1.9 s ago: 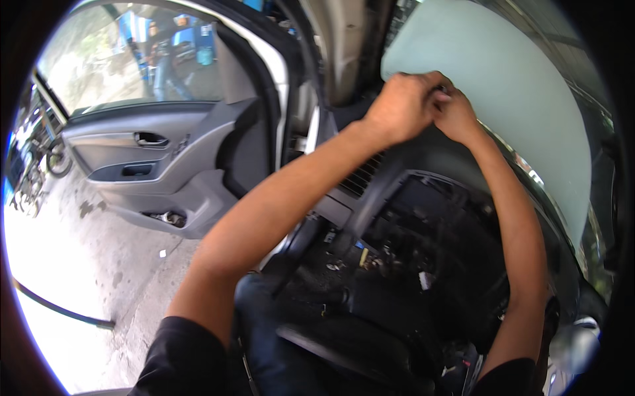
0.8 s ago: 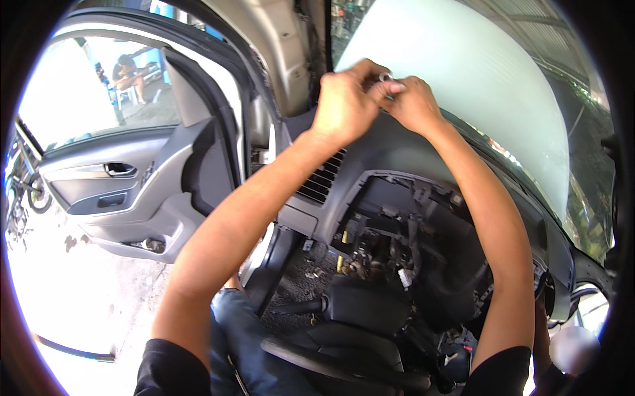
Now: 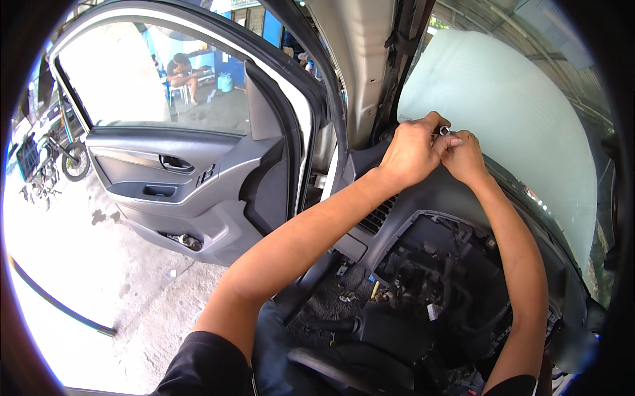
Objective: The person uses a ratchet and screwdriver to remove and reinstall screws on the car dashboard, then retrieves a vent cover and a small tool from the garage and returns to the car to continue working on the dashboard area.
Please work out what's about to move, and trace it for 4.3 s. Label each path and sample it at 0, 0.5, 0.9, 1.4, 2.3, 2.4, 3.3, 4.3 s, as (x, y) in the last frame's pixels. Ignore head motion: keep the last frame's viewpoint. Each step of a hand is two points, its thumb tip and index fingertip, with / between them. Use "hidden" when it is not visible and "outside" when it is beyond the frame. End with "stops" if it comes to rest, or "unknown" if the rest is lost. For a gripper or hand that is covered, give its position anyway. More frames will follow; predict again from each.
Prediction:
chrome extension bar with socket: (442, 132) (450, 133) hidden hidden hidden hidden (358, 184) (388, 362)
left hand: (440, 134)/(442, 128) (449, 142)/(441, 132) (449, 145)/(448, 131) (452, 148)/(451, 134) (451, 140)/(448, 132) (448, 140)/(445, 132) (362, 190)/(342, 191) (313, 390)/(290, 391)
right hand: (435, 140)/(447, 146) (446, 144)/(451, 146) (448, 144)/(449, 143) (452, 143)/(452, 141) (447, 142)/(448, 134) (443, 142)/(445, 136) (378, 187)/(387, 176) (453, 331)/(447, 321)

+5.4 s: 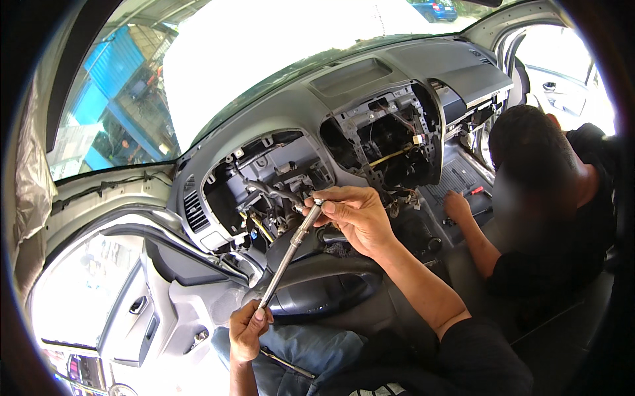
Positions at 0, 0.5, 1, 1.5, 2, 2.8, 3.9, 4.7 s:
chrome extension bar with socket: (289, 257) (313, 249) (336, 165) (347, 107) (352, 70) (342, 63) (343, 62) (334, 63)
left hand: (257, 309)/(270, 318) (302, 288)/(311, 287) (340, 104)/(340, 99) (321, 75)/(320, 77) (325, 71)/(329, 67) (324, 63)/(324, 69) (325, 63)/(324, 69) (302, 104)/(293, 101)
right hand: (327, 206)/(316, 194) (334, 203)/(324, 187) (349, 98)/(343, 90) (351, 114)/(354, 102) (367, 72)/(365, 72) (353, 54)/(351, 59) (352, 53)/(352, 57) (349, 52)/(346, 48)

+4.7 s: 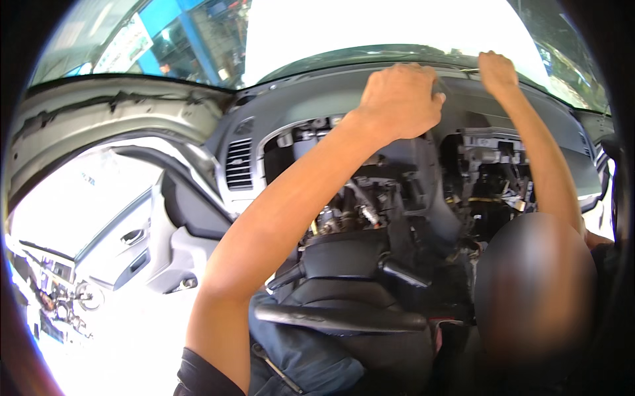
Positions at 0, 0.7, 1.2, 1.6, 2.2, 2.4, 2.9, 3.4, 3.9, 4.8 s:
chrome extension bar with socket: (468, 70) (481, 69) (483, 67) (485, 65) (485, 69) stops
left hand: (439, 101)/(424, 89) (380, 89)/(357, 96) (379, 79)/(359, 109) (376, 83)/(360, 105) (371, 84)/(356, 112) (372, 85)/(357, 111) (374, 89)/(362, 101) stops
right hand: (489, 69)/(487, 62) (492, 68)/(496, 63) (494, 64)/(503, 62) (492, 64)/(502, 61) (499, 73)/(502, 68) (498, 72)/(503, 68) (497, 68)/(501, 65) (498, 68)/(501, 65) (497, 67)/(500, 63) (500, 73)/(502, 69)

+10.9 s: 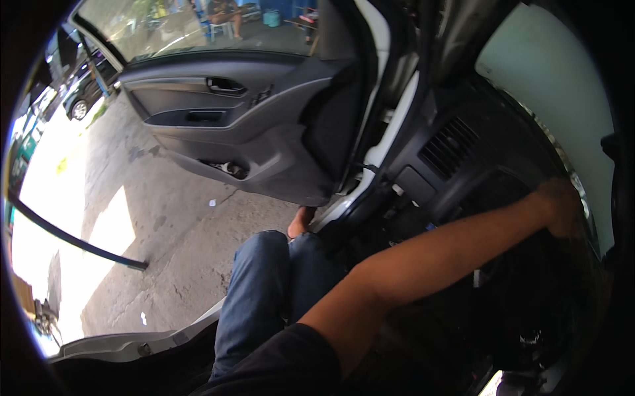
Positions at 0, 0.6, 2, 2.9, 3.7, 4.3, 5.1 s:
chrome extension bar with socket: hidden (598, 259) (254, 272) (258, 334) (282, 348) outside (600, 282)
chrome ratchet wrench: hidden hidden (286, 304) (301, 380) (337, 388) outside (597, 302)
left hand: (572, 234)/(566, 218) (580, 216)/(570, 207) (226, 279)/(222, 276) (234, 316)/(236, 305) (260, 331)/(253, 305) outside/(328, 365) (304, 247)/(312, 226)
right hand: (599, 259)/(602, 261) (606, 271)/(606, 273) (286, 313)/(291, 302) (311, 387)/(285, 359) (343, 391)/(315, 370) outside (601, 293)/(595, 303)

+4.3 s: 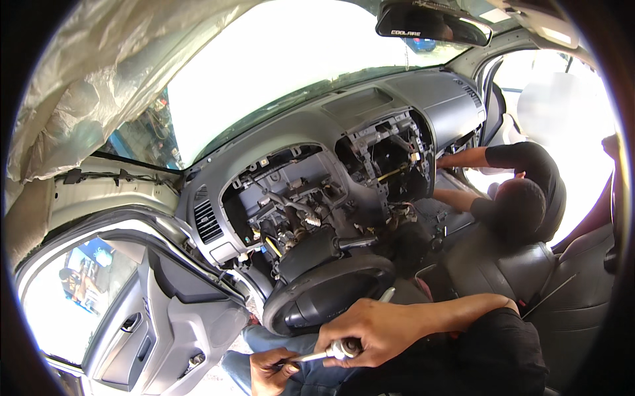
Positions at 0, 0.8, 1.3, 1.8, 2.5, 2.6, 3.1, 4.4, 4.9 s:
chrome extension bar with socket: (306, 357) (355, 84) (344, 88) stops
chrome ratchet wrench: (361, 328) (375, 85) (355, 78) (383, 82) (357, 81) (354, 80) (370, 109) (385, 100) (362, 77)
left hand: (296, 366)/(294, 352) (226, 333)/(218, 322) (224, 331)/(217, 321) (230, 332)/(220, 323) (233, 327)/(223, 318) (232, 327)/(222, 318) (233, 322)/(224, 317) (232, 324)/(224, 319) (233, 320)/(224, 313)
right hand: (334, 369)/(325, 350) (366, 82)/(376, 86) (348, 80)/(357, 76) (350, 91)/(355, 82) (351, 82)/(360, 81) (348, 83)/(358, 81) (341, 77)/(353, 84) (356, 75)/(363, 79) (352, 78)/(362, 76)

